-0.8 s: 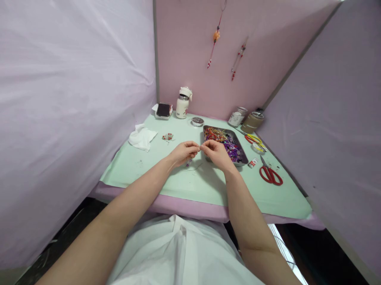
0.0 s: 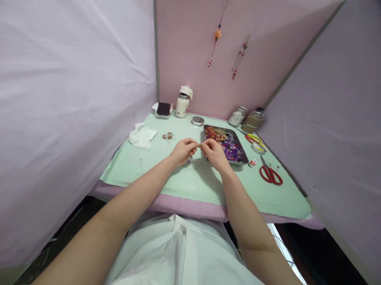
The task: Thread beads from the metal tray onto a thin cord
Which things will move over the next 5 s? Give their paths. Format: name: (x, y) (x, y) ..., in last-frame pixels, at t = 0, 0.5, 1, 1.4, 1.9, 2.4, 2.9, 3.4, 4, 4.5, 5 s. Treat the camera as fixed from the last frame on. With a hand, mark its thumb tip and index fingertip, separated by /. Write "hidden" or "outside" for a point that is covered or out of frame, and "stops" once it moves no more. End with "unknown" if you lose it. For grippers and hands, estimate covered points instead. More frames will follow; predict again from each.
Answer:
left hand: (201, 144)/(197, 146) (201, 145)/(196, 139) stops

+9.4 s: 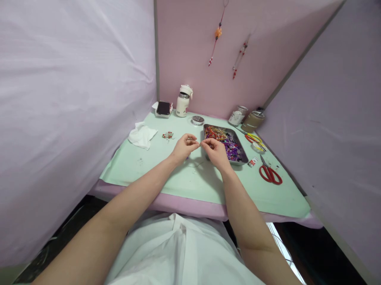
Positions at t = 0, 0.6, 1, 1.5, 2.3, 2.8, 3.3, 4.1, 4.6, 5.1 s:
thin cord strung with beads: (189, 155) (190, 157) (189, 157) (189, 157) (190, 156) (194, 149) (191, 149) (190, 157) stops

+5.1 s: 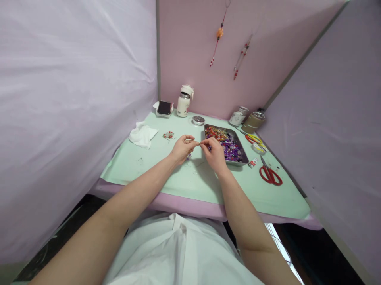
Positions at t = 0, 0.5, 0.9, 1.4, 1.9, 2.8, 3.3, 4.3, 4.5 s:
left hand: (200, 142)/(194, 138) (200, 144)/(195, 140) (200, 144)/(195, 140) (200, 145)/(198, 143) (199, 145)/(196, 141) (197, 140)/(194, 139) (188, 132)/(189, 133) (184, 131)/(186, 134) (188, 135)/(190, 137)

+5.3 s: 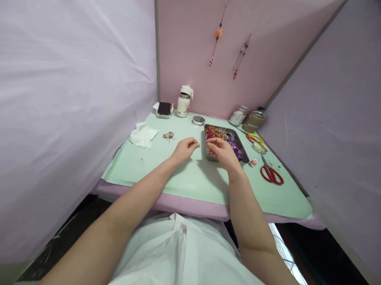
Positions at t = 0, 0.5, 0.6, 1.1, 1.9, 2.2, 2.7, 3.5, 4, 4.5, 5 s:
small reddish bead: hidden hidden hidden hidden hidden hidden (221, 132) (204, 142) stops
left hand: (199, 144)/(198, 148) (203, 143)/(205, 142) (203, 144)/(205, 144) (203, 146)/(201, 147) (200, 145)/(199, 146) stops
right hand: (207, 144)/(206, 142) (202, 144)/(202, 143) (202, 145)/(202, 143) (205, 143)/(205, 140) (230, 141)/(227, 142) (227, 143)/(224, 144) (222, 134)/(220, 133) (205, 143)/(204, 141) stops

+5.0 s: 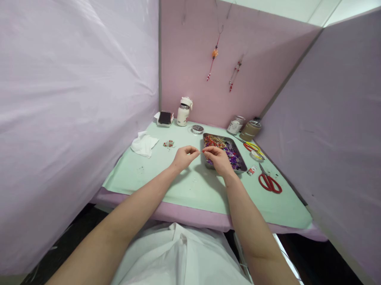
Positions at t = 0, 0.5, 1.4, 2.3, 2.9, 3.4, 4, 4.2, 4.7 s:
thin cord strung with beads: (200, 152) (199, 152) (198, 150) (193, 155) (193, 155) (198, 153) (197, 154) (197, 154) (191, 157)
left hand: (200, 152)/(198, 154) (199, 151)/(198, 153) (198, 151)/(197, 152) (199, 154)/(199, 155) (198, 154)/(199, 155) (200, 152)/(199, 155) (200, 150)/(198, 156) (199, 151)/(198, 155) (187, 155)/(192, 155)
right hand: (204, 152)/(203, 151) (204, 153)/(203, 152) (204, 152)/(203, 152) (203, 153)/(203, 151) (203, 153)/(202, 152) (202, 153)/(201, 152) (201, 153)/(199, 152) (202, 153)/(200, 155) (217, 145)/(216, 145)

